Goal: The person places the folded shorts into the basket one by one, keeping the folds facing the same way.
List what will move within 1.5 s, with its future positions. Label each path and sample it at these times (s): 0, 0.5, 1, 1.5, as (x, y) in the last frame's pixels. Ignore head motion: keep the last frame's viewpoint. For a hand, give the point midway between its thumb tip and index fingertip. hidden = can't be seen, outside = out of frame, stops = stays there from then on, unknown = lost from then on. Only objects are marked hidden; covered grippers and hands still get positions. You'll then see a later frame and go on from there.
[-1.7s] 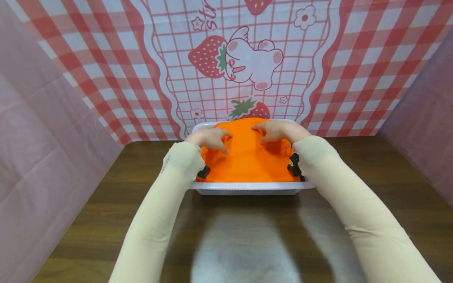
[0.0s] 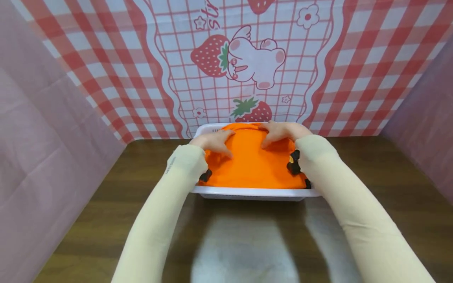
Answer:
left hand: (239, 143) (226, 169) (222, 182) (222, 182)
right hand: (263, 137) (282, 150) (288, 173) (288, 174)

